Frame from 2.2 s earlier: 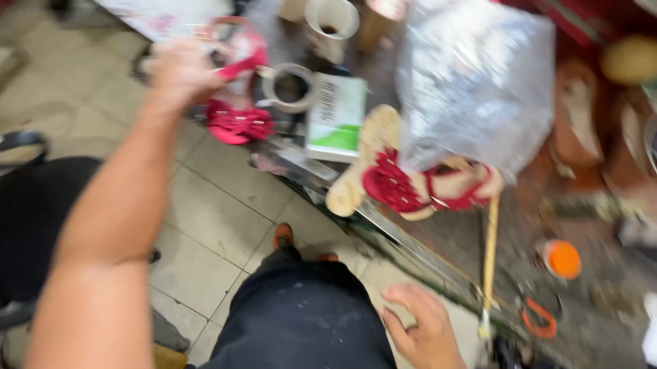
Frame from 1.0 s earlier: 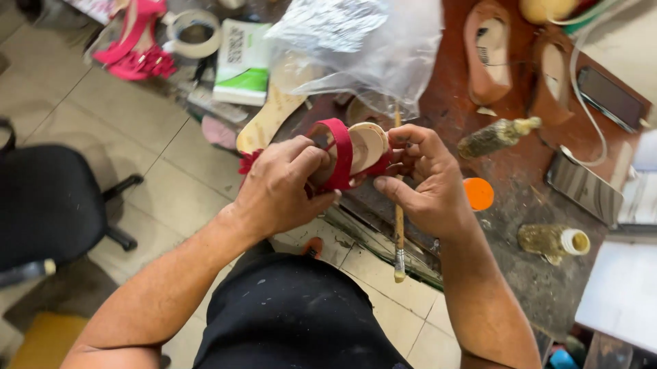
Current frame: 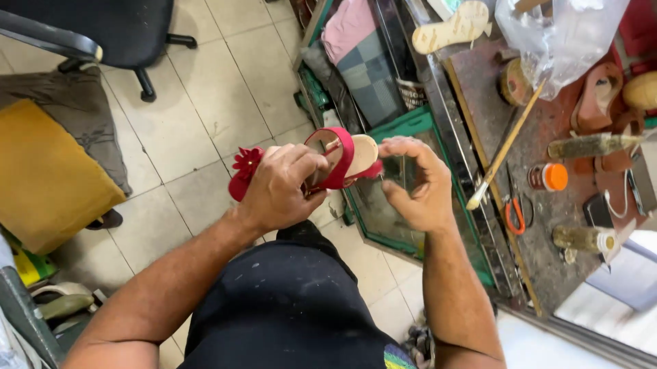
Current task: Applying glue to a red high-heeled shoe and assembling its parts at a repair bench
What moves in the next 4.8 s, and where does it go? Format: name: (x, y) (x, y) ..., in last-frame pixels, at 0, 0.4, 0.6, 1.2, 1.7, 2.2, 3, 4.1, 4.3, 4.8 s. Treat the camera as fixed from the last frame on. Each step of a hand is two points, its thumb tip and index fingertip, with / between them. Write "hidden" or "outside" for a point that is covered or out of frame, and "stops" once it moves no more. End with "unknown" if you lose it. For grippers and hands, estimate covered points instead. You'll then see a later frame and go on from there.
red flowered sandal: (328, 161) (336, 216) (356, 234) (387, 246) (382, 253) (361, 289) (364, 305) (363, 319) (366, 317) (381, 303)
left hand: (324, 192)/(327, 170) (343, 254)/(339, 226) (372, 276)/(359, 248) (400, 272)/(389, 264) (394, 269)/(384, 255) (374, 278)/(365, 267) (383, 350)/(365, 306) (368, 331)/(373, 304) (373, 319)/(373, 299) (389, 290)/(383, 270)
right hand: (380, 179)/(384, 155) (368, 223)/(368, 223) (360, 264)/(363, 264) (431, 269)/(441, 254) (427, 274)/(427, 284) (414, 302)/(420, 302) (384, 287)/(382, 284) (409, 300)/(417, 288) (414, 323)/(425, 309) (413, 325)/(424, 332)

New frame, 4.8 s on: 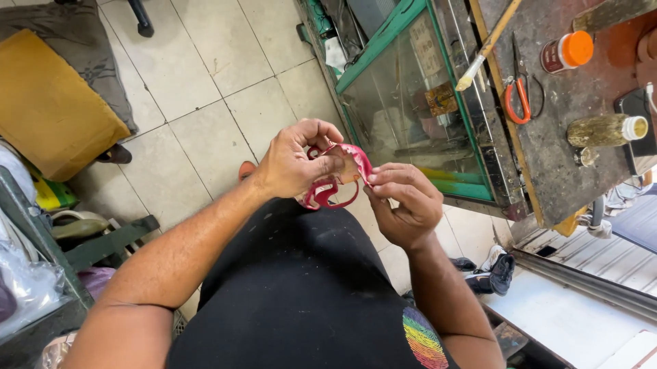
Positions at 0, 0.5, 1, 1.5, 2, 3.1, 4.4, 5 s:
red flowered sandal: (335, 177) (348, 170) (359, 160) (358, 161) (313, 180) (304, 181) (310, 194) (300, 187)
left hand: (344, 163)/(339, 142) (358, 155)/(353, 135) (359, 142)/(353, 124) (348, 150)/(352, 121) (326, 186)/(316, 165) (294, 169)/(294, 166) (294, 215)/(282, 214) (283, 208)/(296, 190)
right hand: (358, 184)/(371, 192) (399, 160)/(417, 165) (381, 155)/(383, 155) (362, 163)/(379, 156) (325, 194)/(327, 196) (314, 197)/(317, 186) (299, 210)/(298, 206) (313, 206)/(314, 186)

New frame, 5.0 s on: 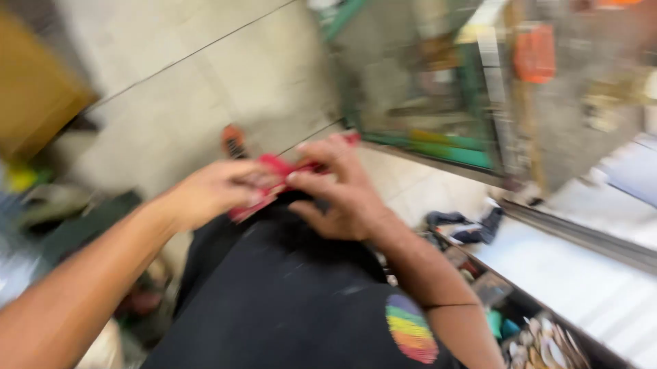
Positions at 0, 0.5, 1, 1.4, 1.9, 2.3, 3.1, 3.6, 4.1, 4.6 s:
red flowered sandal: (279, 174) (295, 128) (332, 84) (319, 73) (310, 64) (305, 67) (307, 93) (308, 94) (314, 98) (293, 71)
orange-handled scissors: (536, 49) (536, 49) (537, 45) (374, 201) (326, 188) (322, 192) (330, 202) (329, 195) (334, 193) (548, 121)
left hand: (262, 197)/(277, 174) (260, 178)/(267, 159) (303, 163)/(309, 138) (291, 154)/(293, 135) (270, 146)/(266, 133) (265, 148)/(260, 126) (267, 168)/(265, 126) (270, 165)/(267, 122) (274, 156)/(273, 115) (269, 129)/(267, 96)
right hand: (294, 199)/(293, 179) (522, 126)/(532, 116) (534, 73)/(528, 72) (363, 234)/(366, 181) (313, 217)/(316, 172) (310, 217)/(316, 173) (318, 224)/(331, 192) (313, 217)/(327, 188) (316, 216)/(333, 187) (543, 127)/(563, 108)

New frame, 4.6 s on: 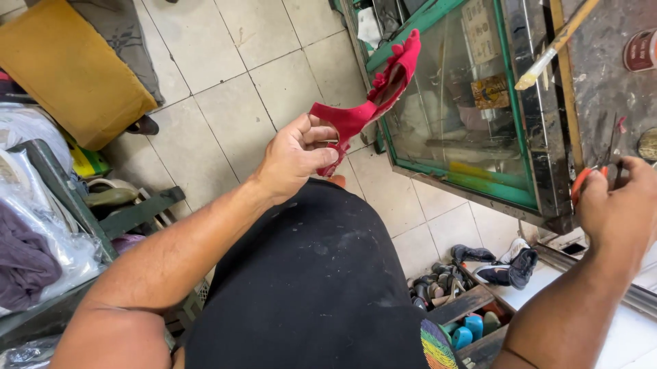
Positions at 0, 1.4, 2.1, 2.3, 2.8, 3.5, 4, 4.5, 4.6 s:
red flowered sandal: (364, 108) (313, 109) (275, 132) (282, 129) (375, 128) (489, 88) (491, 74) (518, 71) (517, 77)
orange-handled scissors: (603, 172) (600, 164) (600, 164) (600, 164) (619, 167) (615, 25) (598, 37) stops
long wooden glue brush: (560, 41) (560, 41) (560, 41) (560, 41) (560, 41) (560, 41) (560, 41) outside outside
left hand: (337, 156)/(337, 126) (304, 119)/(335, 51) (294, 112)/(331, 76) (290, 109)/(319, 82) (375, 99)/(393, 74) (490, 88)/(501, 21) (491, 83)/(511, 11) (499, 96)/(556, 26) (496, 101)/(549, 43)
right hand: (596, 177)/(619, 160) (400, 72)/(395, 70) (360, 149)/(367, 133) (452, 302)/(438, 323) (606, 197)/(615, 189) (627, 58)/(636, 55) (580, 61)/(597, 58) (606, 111)/(651, 88) (607, 139)/(642, 119)

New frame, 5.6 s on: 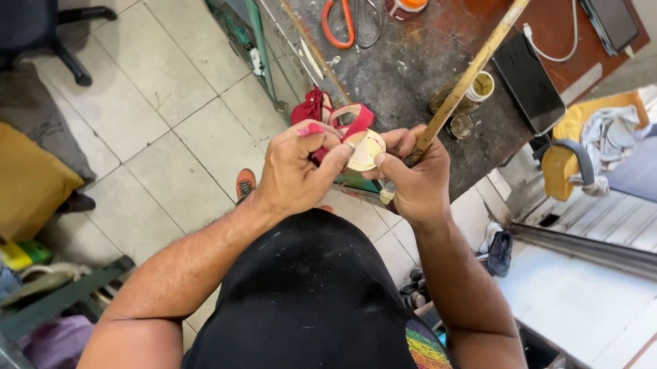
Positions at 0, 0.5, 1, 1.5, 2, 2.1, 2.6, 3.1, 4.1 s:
red flowered sandal: (342, 131) (346, 121) (319, 172) (315, 169) (314, 170) (314, 169) (328, 166) (333, 166) (342, 153)
long wooden glue brush: (465, 84) (454, 53) (438, 82) (441, 72) (450, 80) (477, 85) (502, 119) (454, 111) outside
left hand: (348, 147)/(336, 157) (341, 163)/(350, 126) (314, 160)/(324, 122) (313, 132)/(321, 114) (312, 142)/(321, 131) (310, 144)/(319, 133) (348, 197)/(317, 132) (344, 190)/(334, 130) (347, 175)/(349, 126)
right hand: (377, 153)/(403, 153) (382, 126)/(404, 121) (365, 139)/(396, 143) (363, 139)/(391, 144) (356, 151)/(385, 158) (359, 161)/(386, 167) (361, 174)/(379, 188) (365, 182)/(379, 193) (540, 66)/(537, 62)

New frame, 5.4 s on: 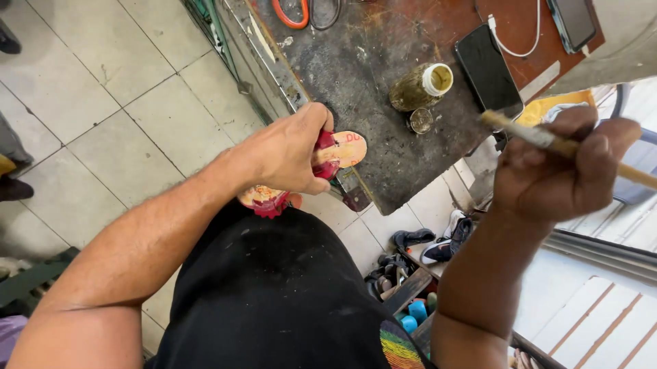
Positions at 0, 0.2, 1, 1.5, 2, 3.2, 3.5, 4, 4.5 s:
long wooden glue brush: (601, 162) (527, 181) (469, 143) (468, 159) (488, 158) (610, 95) (614, 14) (631, 63) (503, 161)
left hand: (320, 187)/(321, 139) (324, 187)/(326, 137) (321, 180)/(318, 138) (324, 183)/(319, 137) (325, 181)/(319, 135) (326, 173)/(312, 133) (326, 176)/(316, 131) stops
right hand: (592, 136)/(582, 142) (463, 171)/(467, 164) (364, 146)/(375, 144) (362, 141)/(370, 145) (394, 140)/(408, 143) (498, 83)/(488, 79) (452, 67)/(449, 53) (521, 65)/(539, 58) (404, 145)/(405, 147)

